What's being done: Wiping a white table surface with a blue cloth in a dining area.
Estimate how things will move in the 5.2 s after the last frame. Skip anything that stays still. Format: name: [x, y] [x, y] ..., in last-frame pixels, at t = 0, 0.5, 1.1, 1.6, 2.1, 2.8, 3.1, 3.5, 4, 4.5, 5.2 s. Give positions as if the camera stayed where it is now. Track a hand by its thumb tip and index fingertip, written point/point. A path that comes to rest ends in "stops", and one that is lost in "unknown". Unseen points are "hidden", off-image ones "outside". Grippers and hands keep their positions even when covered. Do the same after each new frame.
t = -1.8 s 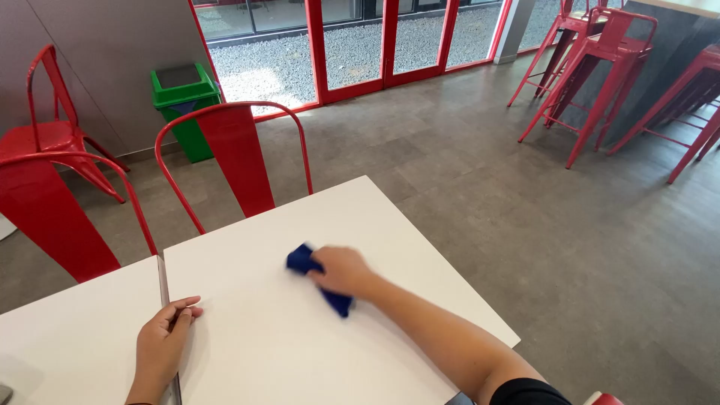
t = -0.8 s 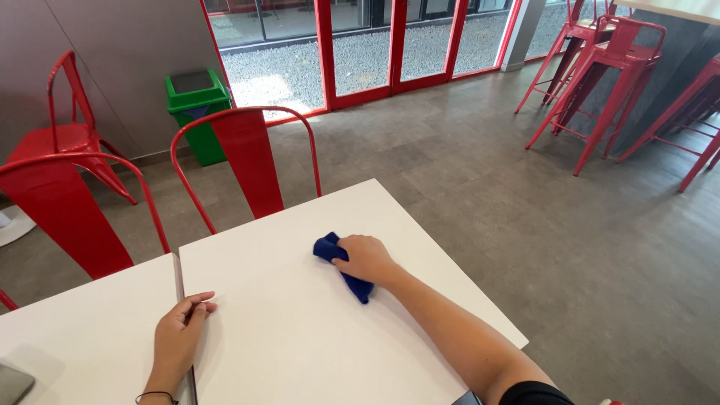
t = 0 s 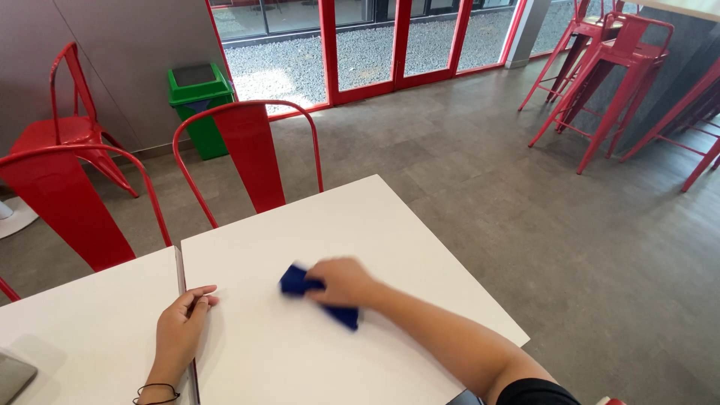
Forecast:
blue cloth: [318, 296] [309, 332] [343, 263] [294, 383] [349, 251] [295, 373] [351, 252] [307, 330] [341, 258] [286, 380] [353, 260]
right hand: [310, 299]/[309, 280] [300, 342]/[296, 322] [333, 259]/[340, 249] [291, 401]/[282, 376] [340, 246]/[352, 240] [290, 381]/[281, 362] [340, 250]/[349, 242] [300, 343]/[294, 323] [332, 255]/[337, 240] [287, 401]/[275, 379] [345, 256]/[354, 248]

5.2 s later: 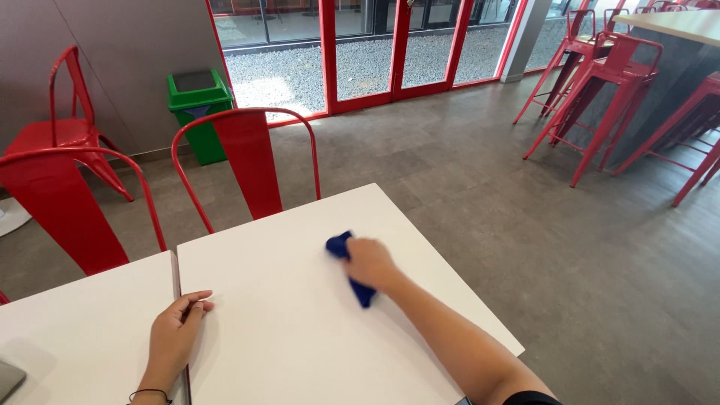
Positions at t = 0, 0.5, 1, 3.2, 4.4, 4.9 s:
blue cloth: [352, 268] [313, 340] [329, 319] hidden [291, 293] [284, 297]
right hand: [344, 263]/[354, 256] [303, 348]/[305, 330] [322, 318]/[327, 305] [413, 227]/[410, 231] stops

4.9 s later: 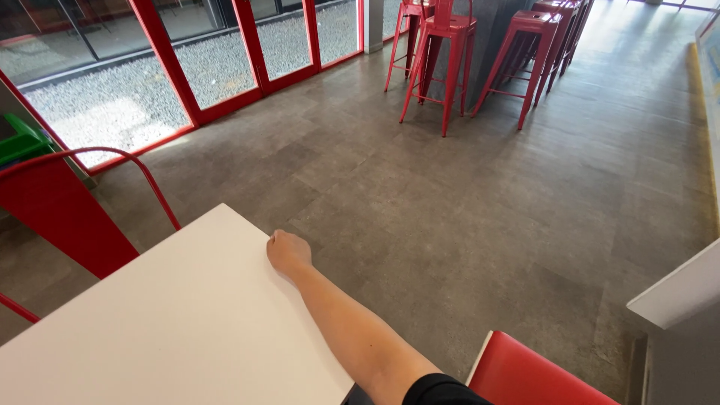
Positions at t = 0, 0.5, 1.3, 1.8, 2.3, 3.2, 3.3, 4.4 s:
blue cloth: [133, 375] [118, 387] outside [249, 282] [195, 327] outside [191, 368] [291, 230]
right hand: [274, 238]/[277, 243] [269, 240]/[275, 246] outside [230, 287]/[218, 262] [179, 340]/[155, 320] outside [179, 385]/[150, 369] [278, 222]/[281, 209]

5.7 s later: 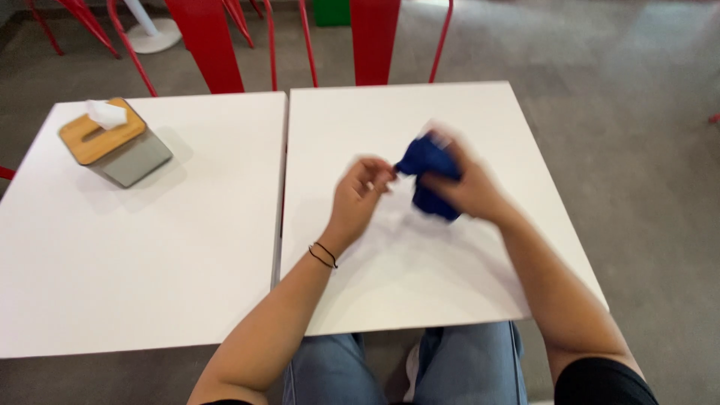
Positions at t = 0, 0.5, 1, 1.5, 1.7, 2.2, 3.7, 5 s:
blue cloth: [431, 174] [469, 234] [388, 275] [482, 293] [375, 302] [512, 257] [507, 122] [409, 282]
left hand: [383, 175]/[384, 168] [245, 140]/[244, 131] [290, 247]/[299, 241] [327, 282]/[335, 274] [325, 278]/[334, 264] [306, 271]/[318, 271] [287, 274]/[300, 290] [291, 264]/[274, 249]
right hand: [427, 181]/[436, 130] [429, 232]/[440, 201] [360, 288]/[350, 264] [452, 301]/[452, 270] [341, 329]/[340, 297] [501, 261]/[513, 227] [503, 123]/[507, 107] [399, 311]/[399, 281]

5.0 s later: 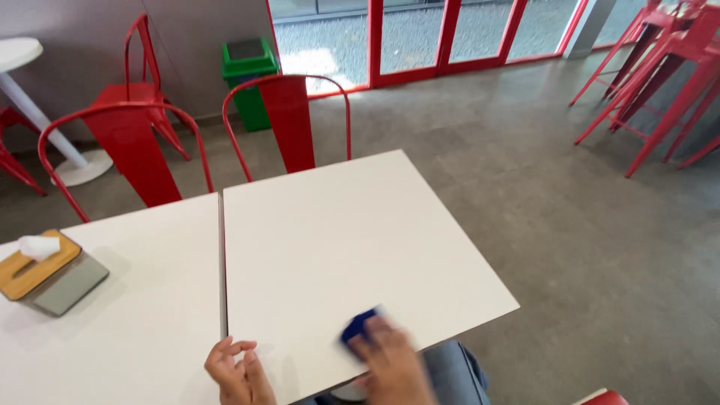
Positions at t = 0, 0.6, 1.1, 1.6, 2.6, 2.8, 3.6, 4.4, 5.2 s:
blue cloth: [367, 335] [418, 268] [345, 296] [355, 258] [372, 192] [388, 188] [348, 185] [318, 203] [264, 243]
left hand: [247, 352]/[229, 341] [226, 287]/[218, 281] [226, 283]/[211, 265] [228, 298]/[216, 273] [209, 280]/[196, 251] [205, 286]/[197, 261] [208, 291]/[203, 271] [201, 286]/[201, 268] [193, 281]/[196, 267]
right hand: [366, 368]/[357, 337] [413, 279]/[403, 257] [338, 320]/[332, 295] unknown

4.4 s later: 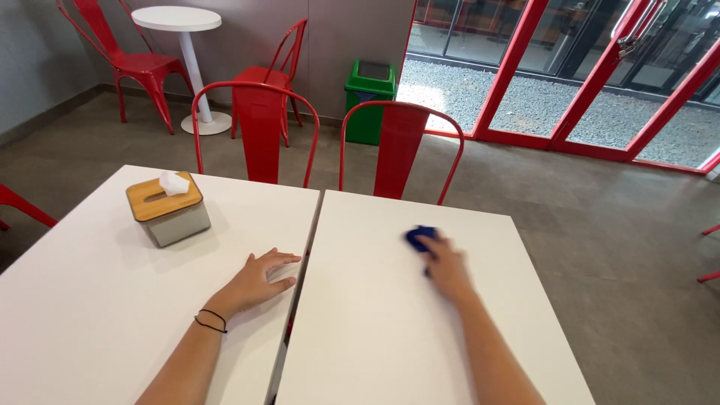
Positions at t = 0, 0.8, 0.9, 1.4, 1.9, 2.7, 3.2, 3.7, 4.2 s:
blue cloth: [425, 246] [363, 264] [414, 245] [409, 289] [409, 252] [402, 256] [355, 326] [477, 271] [346, 301]
left hand: [299, 281]/[301, 263] [292, 273]/[296, 260] [291, 270]/[294, 255] [291, 269]/[293, 254] [294, 268]/[295, 254] [297, 268]/[298, 254] [300, 270]/[300, 256] [299, 272]/[300, 260] [295, 268]/[298, 256]
right hand: [424, 256]/[419, 238] [376, 277]/[360, 263] [424, 255]/[413, 241] [405, 290]/[402, 278] [415, 262]/[406, 248] [402, 281]/[397, 259] [335, 327]/[349, 316] [456, 265]/[461, 262] [334, 311]/[339, 301]

